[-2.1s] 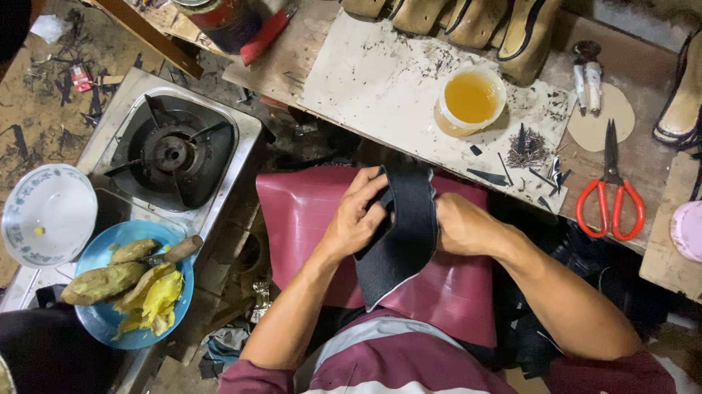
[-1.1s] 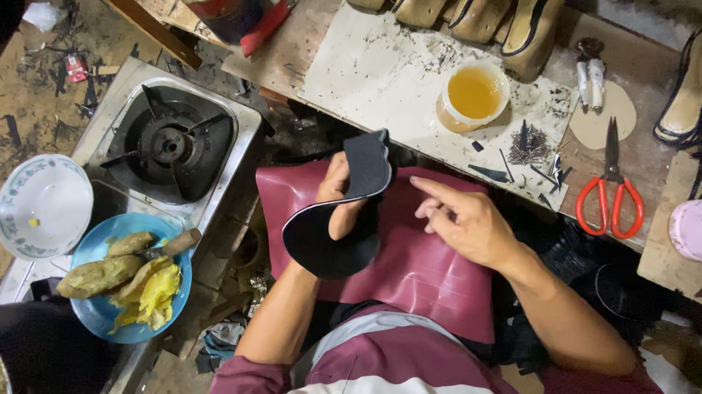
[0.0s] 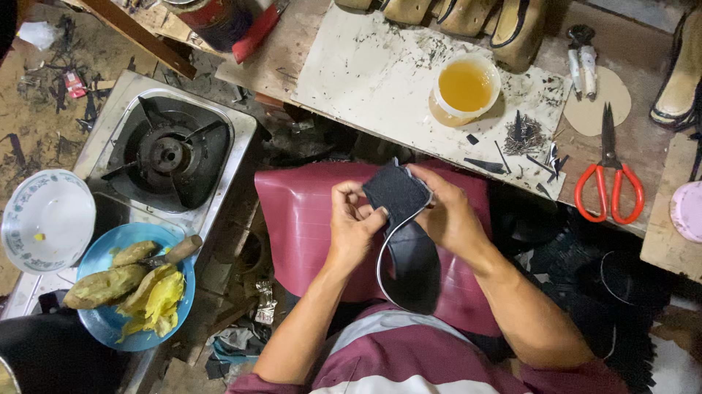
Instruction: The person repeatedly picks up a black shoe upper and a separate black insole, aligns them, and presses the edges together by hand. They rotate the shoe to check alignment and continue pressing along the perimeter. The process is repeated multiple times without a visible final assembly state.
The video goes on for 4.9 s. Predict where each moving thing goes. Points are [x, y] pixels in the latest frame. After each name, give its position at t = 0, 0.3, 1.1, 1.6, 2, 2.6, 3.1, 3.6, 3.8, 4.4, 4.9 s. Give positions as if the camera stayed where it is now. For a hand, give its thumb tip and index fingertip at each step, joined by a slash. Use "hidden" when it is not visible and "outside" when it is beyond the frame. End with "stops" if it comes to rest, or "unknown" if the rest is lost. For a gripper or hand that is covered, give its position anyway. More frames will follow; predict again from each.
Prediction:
black shoe upper: [406, 230] [400, 234] [308, 242] [341, 244] [342, 244] [380, 233] [358, 219] [372, 238] [361, 228] [356, 243] [379, 245]
left hand: [381, 212]/[359, 188] [383, 200]/[390, 189] [358, 198]/[365, 202] [387, 204]/[398, 209] [382, 195]/[393, 203] [344, 173]/[350, 159] [362, 181]/[372, 181] [370, 192]/[375, 185] [349, 180]/[351, 172] [347, 194]/[350, 187] [372, 187]/[377, 176]
right hand: [404, 210]/[408, 168] [398, 218]/[401, 174] [453, 126]/[467, 114] [420, 210]/[395, 183] [426, 219]/[401, 211] [454, 165]/[442, 149] [425, 195]/[415, 169] [425, 219]/[397, 208] [447, 168]/[431, 155] [458, 131]/[468, 124] [417, 211]/[393, 199]

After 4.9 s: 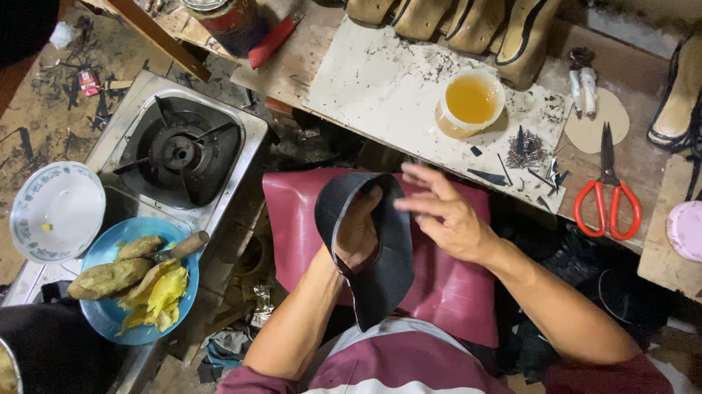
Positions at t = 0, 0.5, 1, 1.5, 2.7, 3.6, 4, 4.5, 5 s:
black shoe upper: [382, 250] [380, 253] [370, 251] [372, 234] [367, 230] [369, 246] [366, 245] [373, 252] [369, 248]
left hand: [378, 193]/[383, 182] [386, 206]/[399, 202] [373, 203]/[387, 203] [385, 201]/[400, 204] [377, 197]/[390, 203] [373, 198]/[391, 205] [361, 194]/[373, 191] [380, 209]/[394, 206] [373, 200]/[386, 199]
right hand: [421, 217]/[398, 204] [416, 223]/[408, 194] [424, 231]/[403, 221] [416, 225]/[410, 191] [432, 222]/[412, 217] [451, 135]/[467, 98] [441, 193]/[441, 175] [437, 213]/[412, 203] [436, 230]/[416, 216]

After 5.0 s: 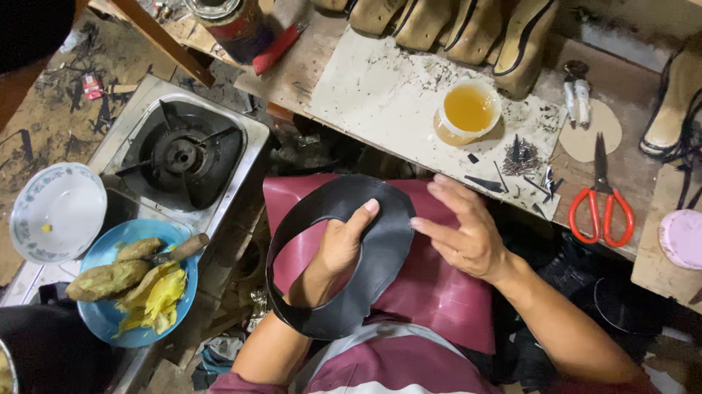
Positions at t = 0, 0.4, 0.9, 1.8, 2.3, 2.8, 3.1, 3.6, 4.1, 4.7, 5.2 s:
black shoe upper: [367, 252] [361, 238] [369, 240] [377, 225] [369, 220] [362, 207] [373, 203] [356, 187] [341, 189] [346, 180] [349, 185]
left hand: [372, 204]/[385, 204] [370, 207]/[371, 202] [371, 211]/[374, 193] [364, 198]/[371, 189] [378, 216]/[387, 224] [375, 204]/[386, 218] [393, 208]/[394, 230] [374, 195]/[383, 212] [373, 205]/[381, 213] [378, 203]/[388, 213] [383, 211]/[394, 216]
right hand: [434, 235]/[414, 221] [455, 146]/[468, 114] [436, 207]/[433, 189] [423, 233]/[413, 215] [448, 144]/[463, 108] [421, 234]/[411, 210] [425, 225]/[404, 213] [424, 238]/[412, 213] [452, 159]/[464, 131] [413, 229]/[389, 212] [415, 231]/[395, 228]

